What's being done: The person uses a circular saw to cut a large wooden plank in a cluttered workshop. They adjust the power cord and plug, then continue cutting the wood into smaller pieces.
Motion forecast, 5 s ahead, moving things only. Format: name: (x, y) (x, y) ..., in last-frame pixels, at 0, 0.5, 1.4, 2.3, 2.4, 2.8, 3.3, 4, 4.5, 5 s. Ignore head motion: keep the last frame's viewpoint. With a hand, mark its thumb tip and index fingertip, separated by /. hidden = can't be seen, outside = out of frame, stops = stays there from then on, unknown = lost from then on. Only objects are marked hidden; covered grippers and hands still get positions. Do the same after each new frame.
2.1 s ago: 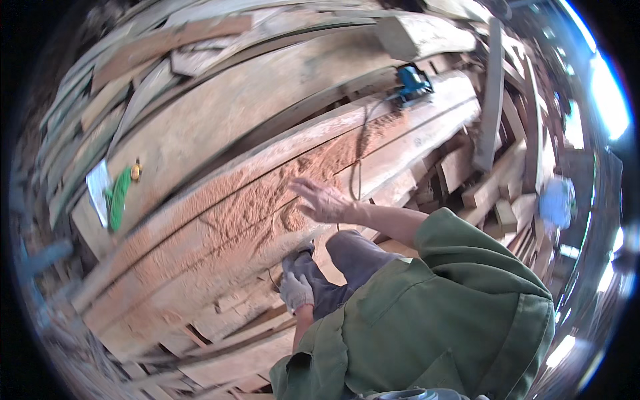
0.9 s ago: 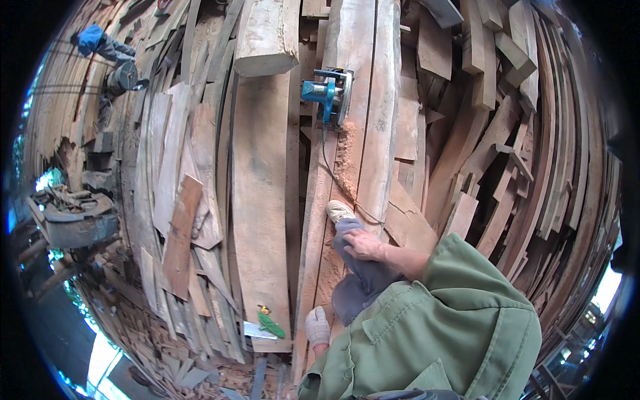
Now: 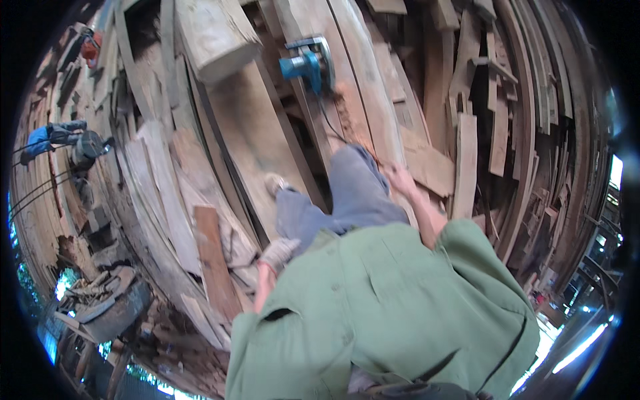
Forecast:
left hand: (299, 242)/(297, 249) (280, 247)/(276, 246) (300, 126)/(291, 137) (317, 90)/(311, 85) stops
right hand: (386, 168)/(392, 161) (392, 149)/(399, 139) (385, 72)/(390, 66) (307, 73)/(315, 56) (306, 74)/(315, 57) (308, 78)/(318, 64) (309, 77)/(318, 63) (308, 76)/(318, 62) (307, 73)/(317, 60) (306, 70)/(315, 57)

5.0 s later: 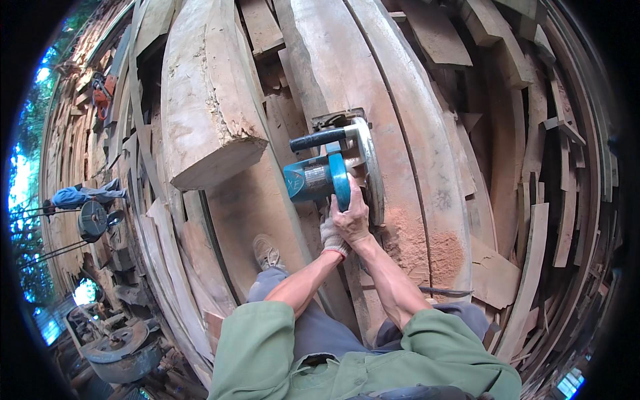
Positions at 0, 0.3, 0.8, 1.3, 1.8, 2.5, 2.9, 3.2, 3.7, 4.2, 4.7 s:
teal circular saw: (336, 167) (337, 165) (336, 159) (334, 155) (334, 150) (333, 144) (331, 139) (330, 137) (328, 132) (327, 126) (326, 120)
left hand: (348, 212)/(341, 201) (348, 209)/(344, 199) (348, 201)/(346, 192) (345, 194)/(343, 187) (348, 197)/(341, 188) (346, 185)/(340, 178) (345, 181)/(340, 176) (345, 180)/(340, 178) (344, 175)/(339, 174) (345, 172)/(335, 164) (344, 164)/(337, 158)
right hand: (335, 196)/(351, 173) (335, 193)/(351, 169) (334, 187)/(351, 164) (333, 182)/(350, 158) (331, 175)/(348, 151) (330, 167)/(347, 142) (329, 164)/(345, 138) (328, 162)/(345, 135) (327, 155)/(343, 130) (326, 149)/(342, 124) (325, 143)/(340, 118)

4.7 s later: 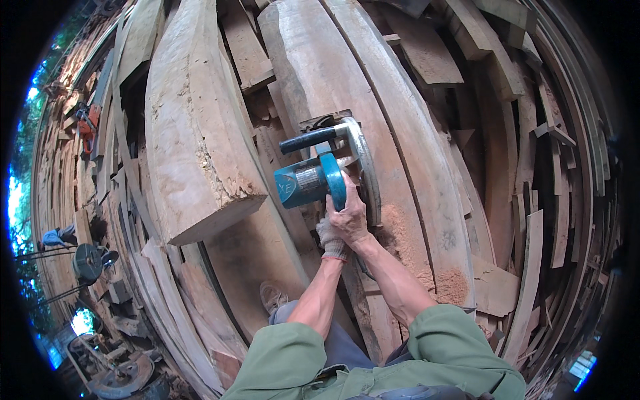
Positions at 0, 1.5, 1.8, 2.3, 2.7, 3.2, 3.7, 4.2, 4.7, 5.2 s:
teal circular saw: (328, 169) (323, 158) (322, 150) (320, 143) (323, 143) (315, 136) (313, 138) (317, 139) (315, 132) (313, 127)
left hand: (346, 208)/(339, 202) (341, 200)/(334, 197) (333, 191)/(325, 188) (338, 183)/(332, 178) (341, 187)/(335, 189) (319, 181)/(322, 170) (326, 185)/(322, 181) (335, 187)/(328, 183) (333, 177)/(324, 170) (331, 170)/(325, 167)
right hand: (330, 196)/(344, 170) (323, 181)/(338, 153) (322, 173)/(337, 145) (320, 165)/(335, 138) (321, 166)/(336, 138) (306, 165)/(324, 132) (311, 159)/(325, 128) (317, 156)/(330, 130) (315, 152)/(328, 125) (314, 146)/(326, 119)

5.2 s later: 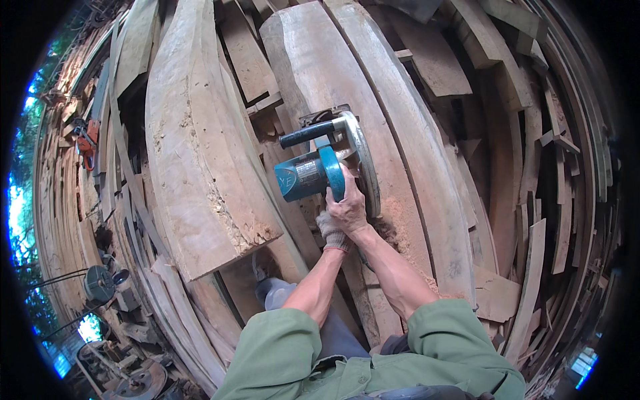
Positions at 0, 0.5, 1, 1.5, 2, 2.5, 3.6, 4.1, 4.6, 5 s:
teal circular saw: (327, 163) (326, 158) (324, 152) (323, 147) (321, 141) (319, 136) (315, 126) (313, 120) stops
left hand: (344, 203)/(338, 199) (345, 199)/(337, 195) (341, 190)/(336, 184) (340, 184)/(333, 182) (340, 179)/(332, 175) (338, 178)/(330, 174) (334, 167)/(327, 163) (332, 159)/(325, 153) stops

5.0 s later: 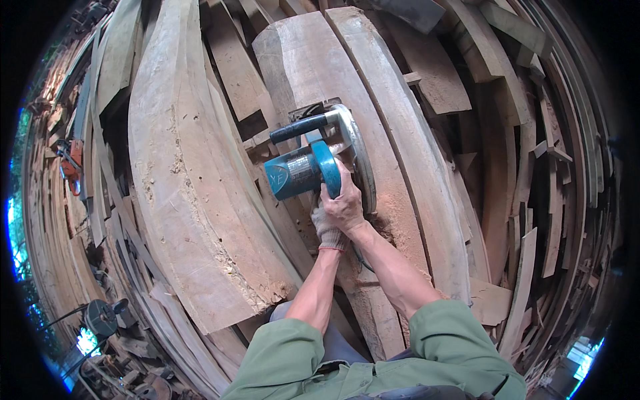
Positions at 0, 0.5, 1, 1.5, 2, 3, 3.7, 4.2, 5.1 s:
teal circular saw: (320, 158) (318, 153) (317, 148) (316, 142) (314, 137) (314, 130) (311, 129) (308, 136) (313, 142)
black power cord: (364, 264) (364, 264) (364, 264) (364, 264) (364, 264) (364, 264) (364, 264) (413, 271) (401, 186)
left hand: (340, 199)/(331, 192) (337, 196)/(330, 192) (340, 188)/(332, 183) (339, 185)/(330, 181) (337, 180)/(328, 178) (336, 170)/(329, 172) (336, 170)/(320, 153) (334, 170)/(317, 159) (341, 186)/(327, 175)
right hand: (325, 184)/(337, 157) (323, 178)/(335, 151) (322, 172)/(333, 146) (320, 167)/(331, 139) (317, 161)/(329, 133) (315, 149)/(328, 123) (431, 312)/(436, 290) (445, 286)/(447, 275) (455, 185)/(455, 180)

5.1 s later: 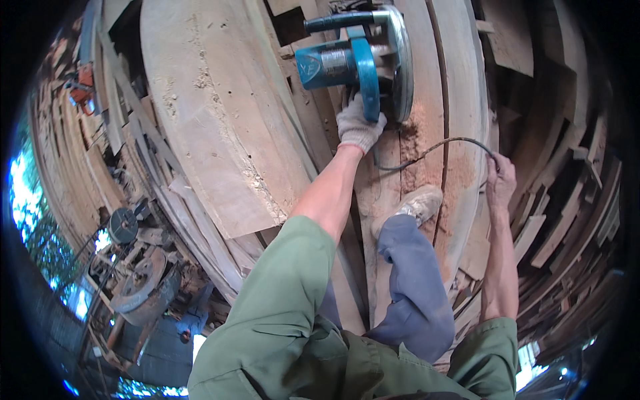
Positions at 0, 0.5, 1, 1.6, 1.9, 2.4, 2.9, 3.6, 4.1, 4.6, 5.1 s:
teal circular saw: (360, 62) (359, 58) (359, 46) (360, 56) (359, 54) (362, 49) (375, 62) (379, 67) (368, 59) (512, 192) (512, 192)
black power cord: (440, 143) (437, 159) (453, 169) (453, 169) (453, 169) (453, 169) (453, 169) (453, 169) (459, 157) (546, 205) (544, 257)
left hand: (381, 114)/(368, 99) (372, 124)/(357, 109) (383, 116)/(362, 94) (363, 101)/(361, 93) (359, 106)/(359, 100) (354, 102)/(357, 92) (331, 100)/(334, 94) (356, 96)/(342, 83) (332, 113)/(321, 110) (488, 123)/(472, 131) (557, 258)/(550, 241)
right hand: (490, 158)/(492, 153) (477, 182)/(476, 178) (374, 77)/(396, 57) (352, 89)/(373, 63) (352, 81)/(377, 53) (350, 85)/(375, 57) (327, 89)/(353, 62) (529, 114)/(525, 112) (473, 158)/(468, 157) (532, 189)/(538, 183) (523, 226)/(524, 212)

